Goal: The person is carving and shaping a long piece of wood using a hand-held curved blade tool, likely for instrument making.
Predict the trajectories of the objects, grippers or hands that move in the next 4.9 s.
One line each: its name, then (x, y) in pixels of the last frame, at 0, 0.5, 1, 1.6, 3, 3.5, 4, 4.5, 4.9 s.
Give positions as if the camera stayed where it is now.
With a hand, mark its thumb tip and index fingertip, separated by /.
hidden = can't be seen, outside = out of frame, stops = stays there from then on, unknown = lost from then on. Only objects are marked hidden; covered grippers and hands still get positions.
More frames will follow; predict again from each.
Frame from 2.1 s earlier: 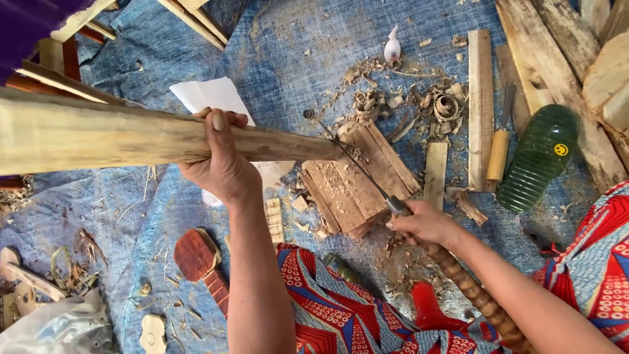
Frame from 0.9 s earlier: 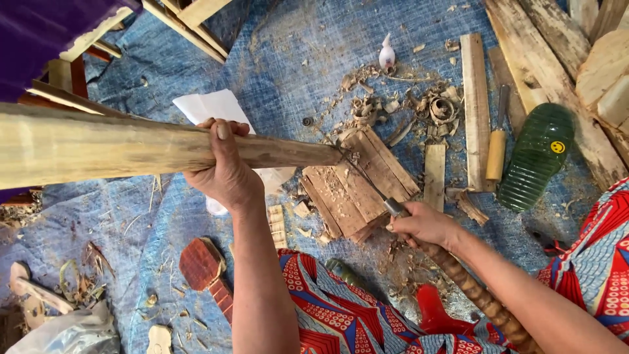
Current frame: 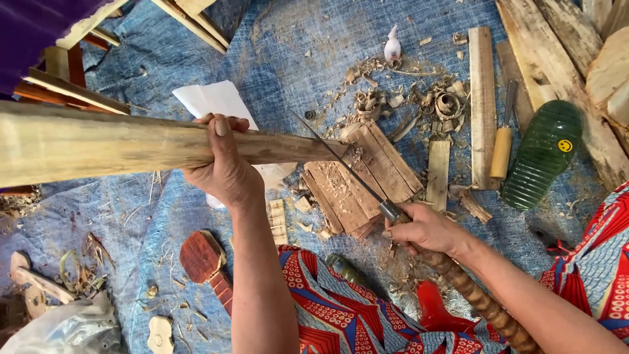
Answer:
long tapered wooden plank: (165, 145) (155, 145) (155, 154) (144, 153) (209, 142) (205, 145) (219, 145) (139, 161) (153, 175)
curved blade tool with ridged wooden handle: (405, 224) (408, 217) (413, 212) (453, 191) (430, 213) (430, 213) (430, 213) (462, 188) (451, 209)
left hand: (219, 120)/(210, 121) (217, 118)/(208, 121) (209, 127)/(200, 129) (223, 129)/(212, 131) (161, 170)/(200, 123) (156, 173)/(209, 160) (123, 173)/(168, 111) (116, 179)/(166, 132) (130, 176)/(158, 149)
right hand: (391, 236)/(390, 230) (396, 222)/(396, 219) (400, 218)/(400, 217) (429, 196)/(441, 186) (362, 245)/(371, 216) (369, 263)/(365, 254) (379, 229)/(377, 191) (442, 191)/(449, 171) (435, 211)/(432, 201)

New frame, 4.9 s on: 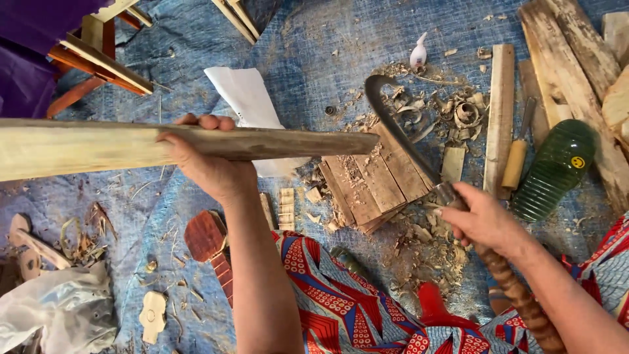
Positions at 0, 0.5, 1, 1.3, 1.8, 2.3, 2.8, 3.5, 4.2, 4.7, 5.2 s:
long tapered wooden plank: (177, 145) (200, 130) (212, 133) (201, 147) (176, 142) (172, 138) (175, 163) stops
curved blade tool with ridged wooden handle: (460, 210) (426, 227) (425, 218) (433, 217) (430, 224) (421, 238) (415, 230) (401, 248) (410, 229) (407, 233) (400, 239)
left hand: (157, 142)/(184, 121) (212, 120)/(229, 111) (206, 122)/(223, 115) (172, 115)/(184, 119) (190, 124)/(140, 122) (157, 147)/(164, 121) (154, 169)/(165, 125) (151, 165)/(161, 124) (157, 168)/(168, 126) (156, 169)/(168, 126) (156, 165)/(163, 124)
right hand: (444, 211)/(442, 201) (406, 237)/(402, 230) (408, 222)/(410, 218) (418, 221)/(417, 219) (410, 229)/(414, 225) (403, 254)/(400, 244) (394, 244)/(400, 238) (382, 263)/(379, 251) (391, 239)/(396, 234) (390, 242)/(394, 236) (382, 244)/(383, 238)

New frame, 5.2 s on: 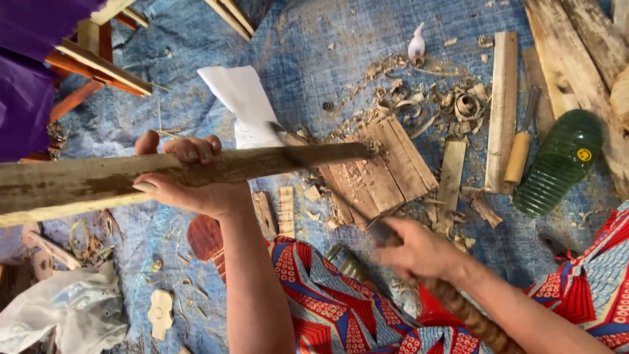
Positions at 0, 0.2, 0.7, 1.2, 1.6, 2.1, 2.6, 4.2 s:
long tapered wooden plank: (162, 174) (163, 172) (158, 170) (153, 167) (146, 168) (180, 135) (276, 99) (395, 59)
curved blade tool with ridged wooden handle: (396, 246) (401, 235) (408, 225) (408, 227) (478, 195) (461, 259) stops
left hand: (138, 183)/(146, 137) (136, 181)/(142, 133) (136, 179)/(145, 131) (159, 163)/(157, 123) (138, 157)/(127, 134) (161, 151)/(206, 113) (326, 134)/(316, 121) (342, 163)/(346, 137)
right hand: (378, 250)/(380, 244) (379, 249)/(381, 244) (381, 237)/(388, 233) (390, 234)/(392, 229) (461, 197)/(475, 198) (446, 187)/(448, 160) (443, 192)/(443, 195) (507, 66)/(513, 56)

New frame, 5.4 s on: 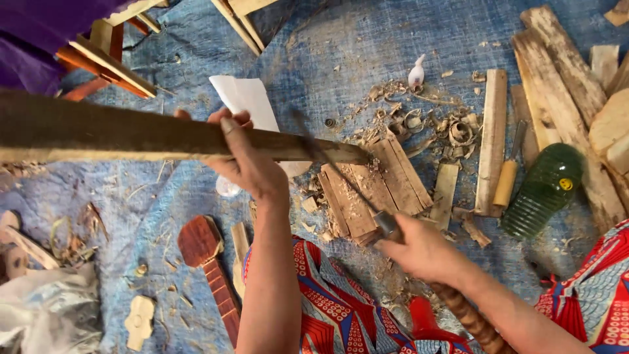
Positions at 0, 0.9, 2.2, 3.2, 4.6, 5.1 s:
long tapered wooden plank: (172, 139) (222, 128) (196, 151) (225, 132) (200, 140) (196, 139)
curved blade tool with ridged wooden handle: (400, 239) (396, 227) (421, 212) (412, 217) (406, 222) (402, 231)
left hand: (223, 111)/(217, 106) (229, 95)/(231, 109) (185, 114)/(165, 142) (210, 105)/(202, 115) (207, 113)/(205, 123) (201, 104)/(200, 121)
right hand: (387, 241)/(391, 235) (381, 235)/(384, 230) (397, 217)/(402, 216) (384, 231)/(388, 231) (383, 236)/(386, 234) (377, 246)/(382, 244)

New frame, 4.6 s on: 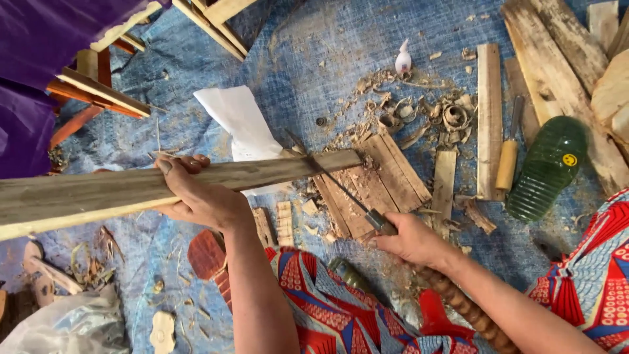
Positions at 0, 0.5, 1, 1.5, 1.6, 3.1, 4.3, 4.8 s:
long tapered wooden plank: (162, 188) (154, 190) (151, 192) (147, 182) (147, 185) (152, 188) (166, 181) (167, 176)
curved blade tool with ridged wooden handle: (393, 235) (388, 247) (392, 245) (382, 248) (388, 239) (395, 239) (404, 230) (390, 244)
left hand: (164, 159)/(165, 168) (153, 155)/(157, 170) (162, 162)/(130, 165) (146, 149)/(155, 158) (148, 152)/(156, 161) (158, 159)/(164, 169) (150, 156)/(169, 163) (152, 152)/(169, 164)
right hand: (378, 244)/(381, 240) (370, 257)/(376, 254) (372, 253)/(382, 250) (368, 260)/(373, 253) (371, 253)/(376, 249) (381, 248)/(383, 246) (387, 241)/(392, 238) (375, 251)/(378, 250)

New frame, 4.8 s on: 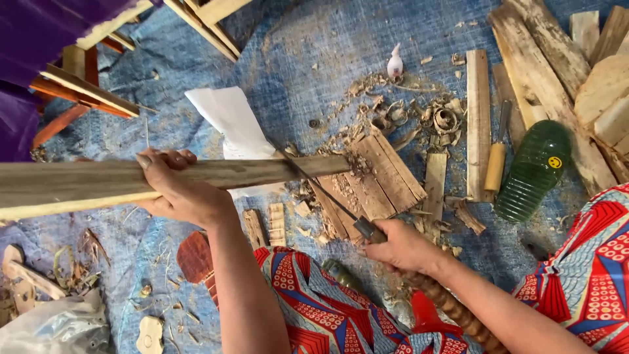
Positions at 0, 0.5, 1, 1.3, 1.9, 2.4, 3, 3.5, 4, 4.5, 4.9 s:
curved blade tool with ridged wooden handle: (383, 243) (399, 235) (401, 226) (386, 233) (396, 221) (385, 231) (401, 217) (394, 220) (403, 214) (395, 221) (382, 240)
left hand: (141, 156)/(159, 169) (154, 163)/(168, 174) (144, 154)/(163, 164) (147, 152)/(167, 163) (146, 147)/(158, 151) (133, 156)/(143, 156) (139, 177)/(162, 171) (124, 173)/(88, 170) (148, 177)/(130, 153) (139, 187)/(164, 155) (142, 183)/(165, 155)
right hand: (369, 251)/(372, 249) (383, 242)/(389, 242) (382, 234)/(392, 234) (370, 242)/(377, 241) (380, 228)/(386, 227) (368, 238)/(377, 235) (381, 221)/(393, 222) (379, 229)/(384, 225) (387, 223)/(392, 220) (379, 231)/(385, 230) (374, 246)/(377, 243)

